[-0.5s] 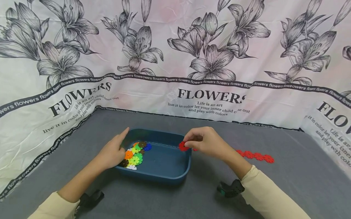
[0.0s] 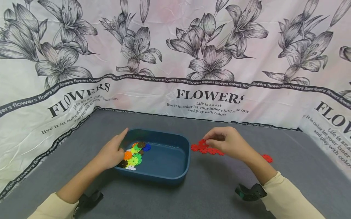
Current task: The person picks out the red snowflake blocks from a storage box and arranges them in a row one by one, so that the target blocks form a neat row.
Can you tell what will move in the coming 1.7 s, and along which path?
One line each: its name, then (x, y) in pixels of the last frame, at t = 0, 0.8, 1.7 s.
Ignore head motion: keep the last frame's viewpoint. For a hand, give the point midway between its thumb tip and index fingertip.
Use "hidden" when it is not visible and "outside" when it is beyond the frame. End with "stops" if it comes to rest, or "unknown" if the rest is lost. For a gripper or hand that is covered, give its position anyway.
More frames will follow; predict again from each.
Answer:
red snowflake block: (202, 144) (244, 144) (279, 158)
right hand: (207, 142) (248, 142) (282, 155)

